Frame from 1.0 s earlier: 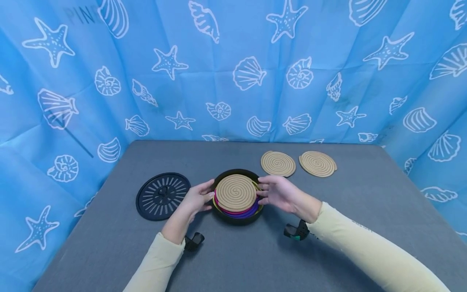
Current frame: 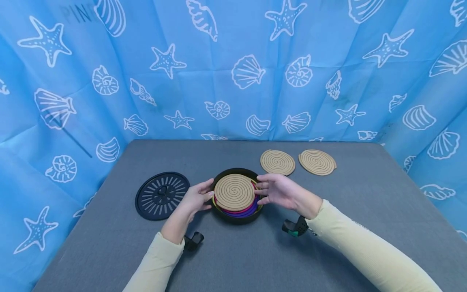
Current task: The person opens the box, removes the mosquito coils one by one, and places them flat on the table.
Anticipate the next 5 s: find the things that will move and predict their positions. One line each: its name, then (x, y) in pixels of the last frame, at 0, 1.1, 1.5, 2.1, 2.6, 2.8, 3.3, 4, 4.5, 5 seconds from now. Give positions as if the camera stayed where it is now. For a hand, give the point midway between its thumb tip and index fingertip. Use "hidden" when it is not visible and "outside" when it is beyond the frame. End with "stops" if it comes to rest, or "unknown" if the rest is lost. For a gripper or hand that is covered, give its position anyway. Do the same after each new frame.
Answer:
tan mosquito coil: (235, 192) (233, 194) (233, 193) (232, 192) (232, 192) (232, 191) (232, 191) (267, 179) (292, 170) (311, 165)
right hand: (266, 176) (260, 180) (261, 178) (259, 176) (255, 181) (254, 181) (248, 187) (288, 176) (312, 169) (331, 164)

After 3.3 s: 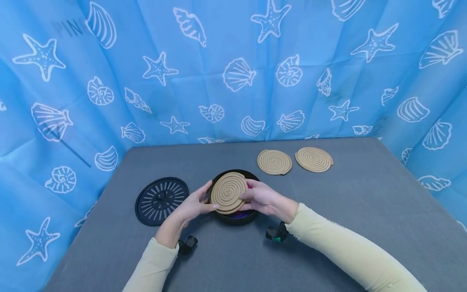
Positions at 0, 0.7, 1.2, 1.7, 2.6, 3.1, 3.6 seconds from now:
tan mosquito coil: (229, 192) (263, 178) (286, 169) (305, 163) (337, 154) (347, 153) (351, 153)
right hand: (244, 188) (282, 174) (306, 167) (324, 161) (356, 154) (365, 155) (371, 155)

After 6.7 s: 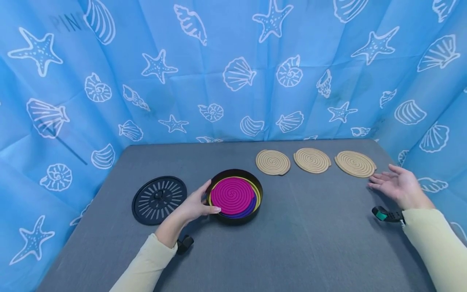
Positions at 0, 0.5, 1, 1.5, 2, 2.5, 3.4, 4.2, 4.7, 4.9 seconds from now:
right hand: (393, 172) (382, 166) (360, 161) (340, 158) (320, 167) (297, 171) (267, 178) (256, 173) stops

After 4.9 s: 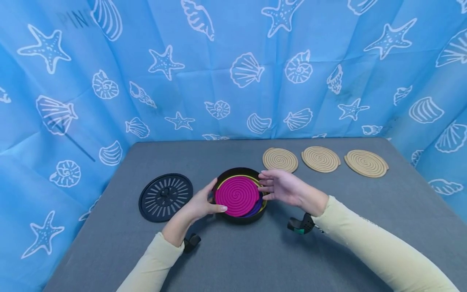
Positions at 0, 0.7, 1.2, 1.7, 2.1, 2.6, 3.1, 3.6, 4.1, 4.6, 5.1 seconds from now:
magenta mosquito coil: (237, 196) (236, 194) (243, 191) (259, 185) (271, 183) (287, 182) (298, 188) (300, 196) (296, 199) (295, 199) (291, 202)
right hand: (264, 174) (250, 186) (259, 184) (274, 178) (286, 175) (300, 174) (309, 177) (310, 181) (304, 183) (303, 181) (308, 174)

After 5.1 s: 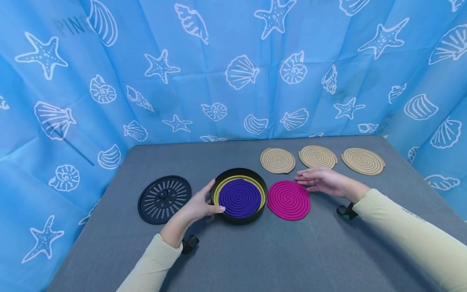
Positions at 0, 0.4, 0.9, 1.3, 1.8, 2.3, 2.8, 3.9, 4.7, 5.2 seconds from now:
right hand: (305, 174) (307, 173) (298, 166) (283, 167) (269, 170) (261, 172) (256, 171) (253, 173) (248, 177) (248, 184)

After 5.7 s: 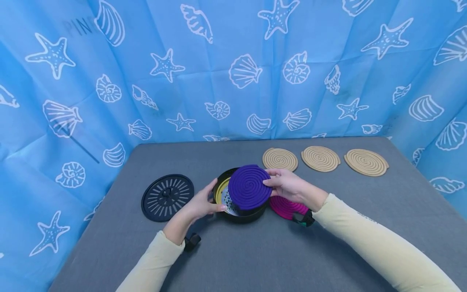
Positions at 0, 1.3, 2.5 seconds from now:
purple mosquito coil: (250, 187) (307, 179) hidden
right hand: (265, 177) (323, 168) unknown

